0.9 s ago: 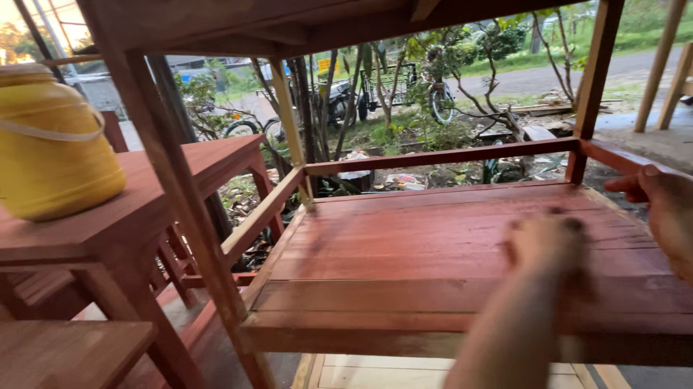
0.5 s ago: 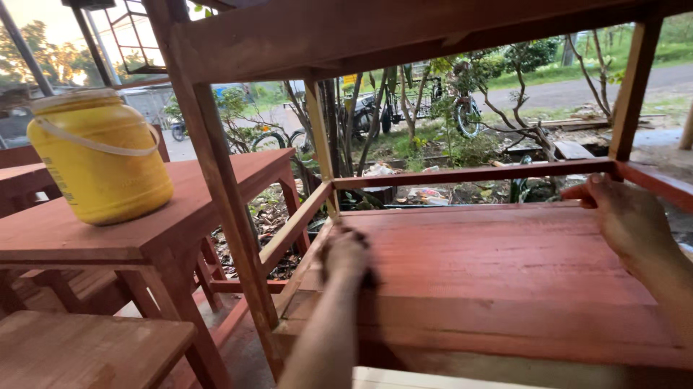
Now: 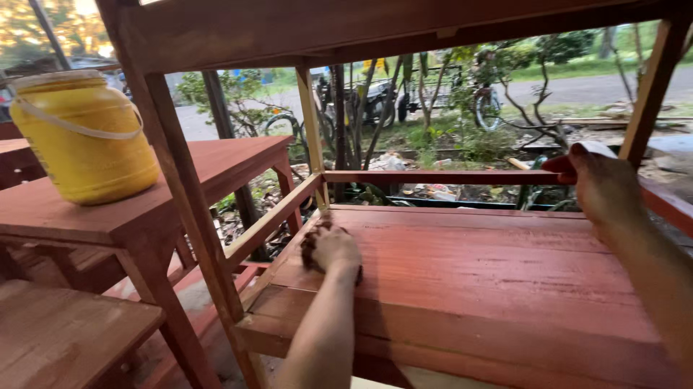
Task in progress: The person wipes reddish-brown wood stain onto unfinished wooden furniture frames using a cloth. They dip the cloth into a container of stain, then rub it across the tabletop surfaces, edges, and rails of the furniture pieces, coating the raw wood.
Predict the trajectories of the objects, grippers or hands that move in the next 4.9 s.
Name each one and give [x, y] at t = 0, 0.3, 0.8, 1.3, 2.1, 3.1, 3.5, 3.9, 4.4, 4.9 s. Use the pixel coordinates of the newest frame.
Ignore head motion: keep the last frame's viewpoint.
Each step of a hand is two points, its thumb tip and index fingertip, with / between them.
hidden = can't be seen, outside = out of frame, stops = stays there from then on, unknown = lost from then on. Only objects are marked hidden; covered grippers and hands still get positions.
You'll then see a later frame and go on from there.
brown stained cloth: [319, 246] [408, 243] [407, 221] [401, 221] [403, 205] [370, 234] [385, 252] [388, 262] [368, 245] [375, 237]
left hand: [350, 234]/[338, 238] [416, 233]/[411, 227] [393, 202]/[401, 194] [396, 186]/[392, 175] [374, 160]/[378, 172] [367, 252]/[359, 237] [373, 251]/[366, 242] [372, 229]/[366, 225] [347, 173]/[346, 165] [330, 157]/[320, 134]
right hand: [574, 149]/[558, 166] [510, 182]/[499, 198] [426, 220]/[425, 227] [419, 200]/[417, 201] [430, 128]/[417, 141] [344, 215]/[339, 203] [344, 229]/[344, 214] [339, 221]/[350, 209] [321, 183]/[322, 170] [318, 180]/[329, 175]

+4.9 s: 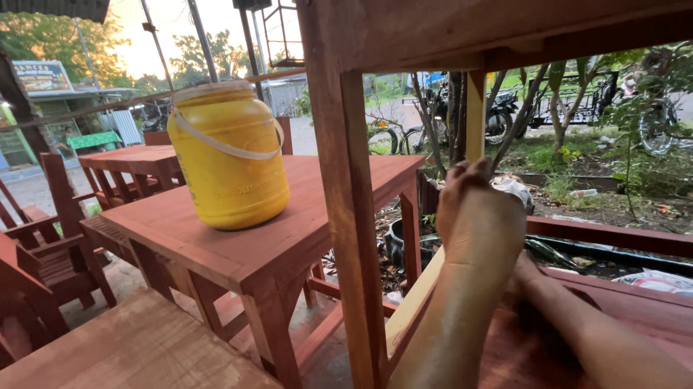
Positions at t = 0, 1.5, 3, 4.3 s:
brown stained cloth: [541, 308] [571, 299] stops
left hand: [498, 194]/[484, 161] [524, 196]/[512, 185] [509, 188]/[494, 162] [528, 249]/[515, 246]
right hand: [459, 216]/[472, 210] [460, 223]/[466, 216] [474, 231]/[475, 223] [476, 232]/[485, 218]

